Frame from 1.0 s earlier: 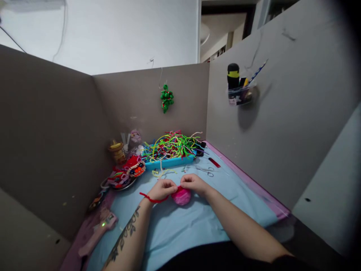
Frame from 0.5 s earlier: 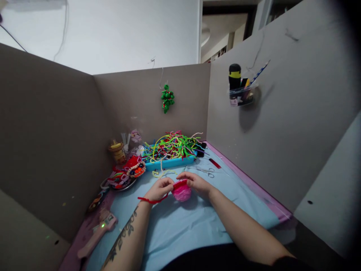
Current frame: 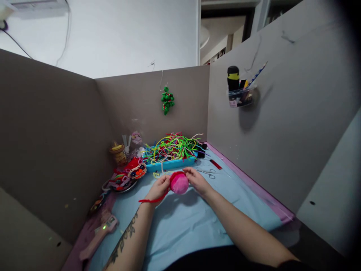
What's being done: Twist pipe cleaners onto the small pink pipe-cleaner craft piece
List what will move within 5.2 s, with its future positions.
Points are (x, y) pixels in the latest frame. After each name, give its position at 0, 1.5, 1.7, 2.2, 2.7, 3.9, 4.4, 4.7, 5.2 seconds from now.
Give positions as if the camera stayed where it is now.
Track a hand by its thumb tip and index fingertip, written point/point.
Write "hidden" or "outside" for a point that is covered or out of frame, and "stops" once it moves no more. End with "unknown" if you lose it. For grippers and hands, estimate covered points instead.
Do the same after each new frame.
pink and red pipe-cleaner craft piece: (179, 182) (174, 171) (175, 171) (170, 171) (167, 173) (173, 176) stops
left hand: (170, 178)/(172, 182) (170, 175)/(169, 173) (174, 177)/(174, 172) (171, 176)/(171, 178) (167, 175)/(167, 178) (169, 176)/(170, 175) (176, 179)/(174, 179) (177, 181)/(173, 180) (179, 181)/(178, 179)
right hand: (186, 174)/(184, 171) (181, 179)/(183, 173) (181, 178)/(184, 173) (178, 182)/(179, 179) (181, 187)/(180, 189) (182, 183)/(182, 185) (181, 182)/(181, 185) stops

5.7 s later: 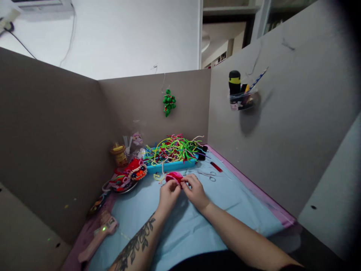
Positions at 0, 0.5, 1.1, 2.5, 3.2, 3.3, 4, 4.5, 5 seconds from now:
pink and red pipe-cleaner craft piece: (175, 178) (179, 182) (178, 178) (188, 190) (185, 191) (183, 189) (179, 181) (181, 185) (182, 188)
left hand: (181, 187)/(181, 186) (187, 192)/(188, 191) (181, 185)/(180, 183) (185, 188)/(187, 188) (184, 187)/(185, 182) (183, 185)/(183, 181) (182, 186)/(183, 189) (181, 186)/(181, 188) (179, 186)/(180, 188)
right hand: (183, 183)/(181, 182) (186, 182)/(183, 183) (184, 184)/(185, 189) (189, 175)/(188, 177) (184, 180)/(183, 180) (184, 181)/(183, 181) (185, 181)/(184, 185) (183, 184)/(185, 187) (186, 182)/(181, 174)

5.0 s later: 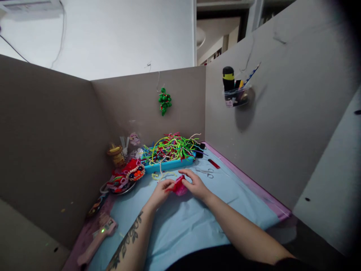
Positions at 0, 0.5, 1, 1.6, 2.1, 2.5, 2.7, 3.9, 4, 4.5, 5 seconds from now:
pink and red pipe-cleaner craft piece: (180, 187) (180, 197) (179, 195) (174, 180) (175, 174) (175, 175) (176, 179) (189, 169) (190, 168) (170, 184) (162, 182)
left hand: (177, 185)/(178, 187) (179, 194)/(177, 191) (177, 195)/(175, 191) (169, 180)/(170, 176) (173, 186)/(167, 183) (176, 187)/(174, 176) (171, 182)/(177, 180) (172, 181)/(174, 185) (174, 183)/(176, 187) (173, 181)/(175, 176) (162, 175)/(163, 175)
right hand: (183, 181)/(178, 173) (179, 192)/(175, 191) (180, 186)/(177, 187) (181, 182)/(179, 178) (182, 180)/(182, 172) (181, 182)/(181, 169) (179, 184)/(179, 170) (197, 165)/(188, 166) (197, 164)/(187, 166) (184, 191)/(175, 175) (179, 189)/(177, 180)

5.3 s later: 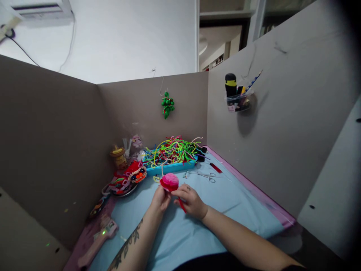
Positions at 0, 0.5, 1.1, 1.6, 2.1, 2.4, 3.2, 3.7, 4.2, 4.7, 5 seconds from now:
pink and red pipe-cleaner craft piece: (170, 182) (176, 179) (173, 176) (173, 177) (172, 176) (172, 181) (176, 187) stops
left hand: (170, 181)/(169, 181) (176, 190)/(178, 178) (175, 188)/(174, 175) (175, 182)/(171, 174) (166, 178)/(165, 175) (168, 179)/(164, 175) (175, 185)/(172, 177) (178, 188)/(174, 178) stops
right hand: (176, 201)/(171, 194) (181, 188)/(179, 184) (182, 186)/(180, 185) (179, 187)/(180, 191) (181, 187)/(180, 180) (180, 188)/(180, 186) (181, 188)/(181, 190) stops

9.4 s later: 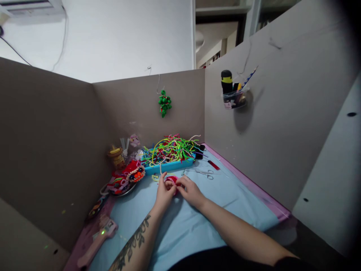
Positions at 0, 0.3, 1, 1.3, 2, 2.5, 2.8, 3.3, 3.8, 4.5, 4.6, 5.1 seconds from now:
pink and red pipe-cleaner craft piece: (172, 182) (173, 184) (177, 184) (177, 184) (179, 197) (182, 195) (182, 195) (182, 195) (182, 196) (183, 198) (183, 199) (183, 196)
left hand: (177, 185)/(168, 173) (179, 187)/(170, 173) (180, 192)/(174, 173) (179, 191)/(175, 174) (176, 192)/(176, 182) (178, 191)/(176, 186) (177, 186)/(175, 186) (178, 188)/(179, 191) (179, 186)/(177, 193) stops
right hand: (179, 187)/(175, 186) (180, 185)/(177, 187) (183, 183)/(181, 184) (184, 181)/(182, 182) (181, 189)/(180, 190) (179, 187)/(180, 188) (179, 187)/(181, 188) (180, 188)/(182, 188) (180, 188)/(183, 188) (180, 184)/(181, 188) (180, 183)/(183, 188) (184, 180)/(186, 185)

